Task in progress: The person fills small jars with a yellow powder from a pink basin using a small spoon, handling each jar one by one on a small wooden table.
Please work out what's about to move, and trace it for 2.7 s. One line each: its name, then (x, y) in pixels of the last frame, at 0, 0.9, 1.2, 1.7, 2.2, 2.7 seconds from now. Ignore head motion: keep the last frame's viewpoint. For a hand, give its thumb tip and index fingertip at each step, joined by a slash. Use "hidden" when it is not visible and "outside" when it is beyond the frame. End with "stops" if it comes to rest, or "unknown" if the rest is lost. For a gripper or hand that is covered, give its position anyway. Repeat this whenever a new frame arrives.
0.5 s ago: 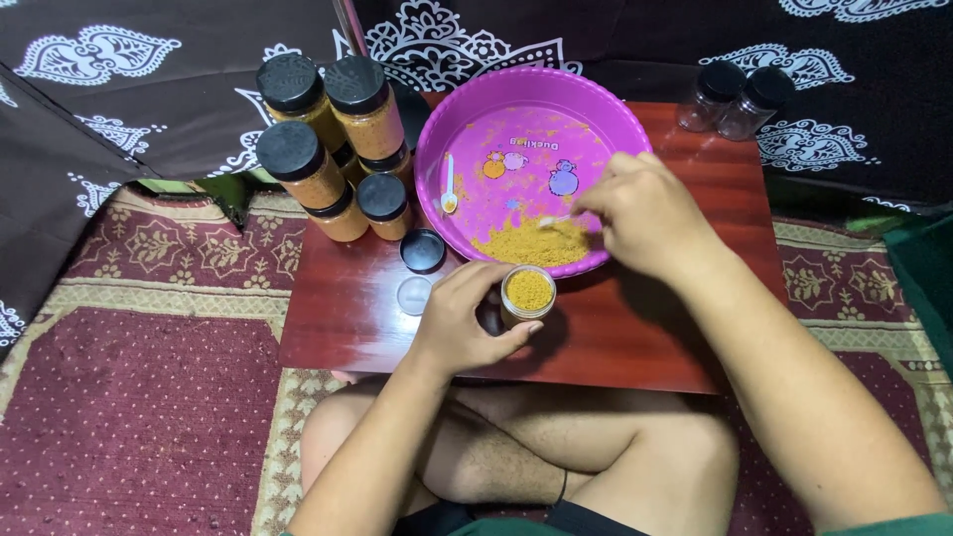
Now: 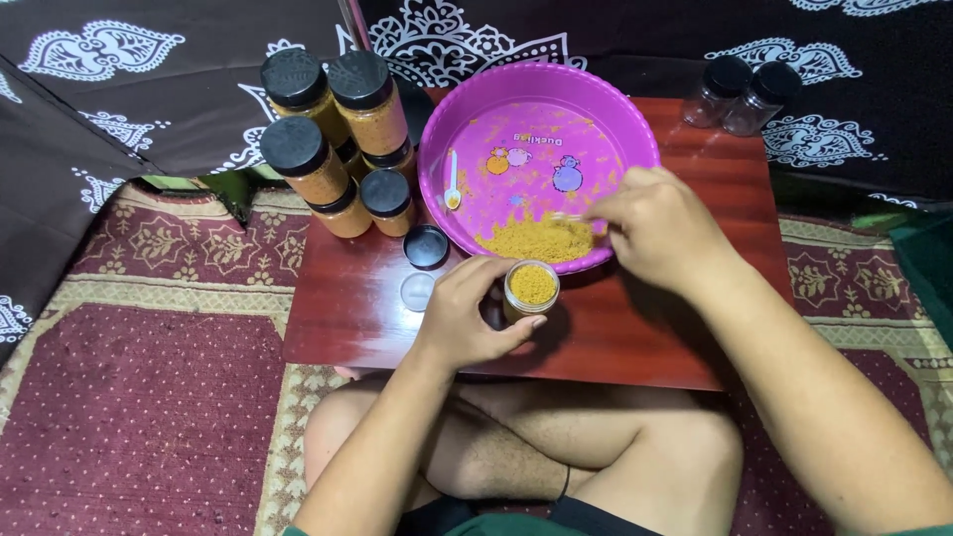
right hand: (615, 224)/(595, 219) (603, 239)/(592, 237) (603, 244)/(597, 242) (606, 240)/(597, 239) (606, 237)/(591, 233) (604, 218)/(581, 226)

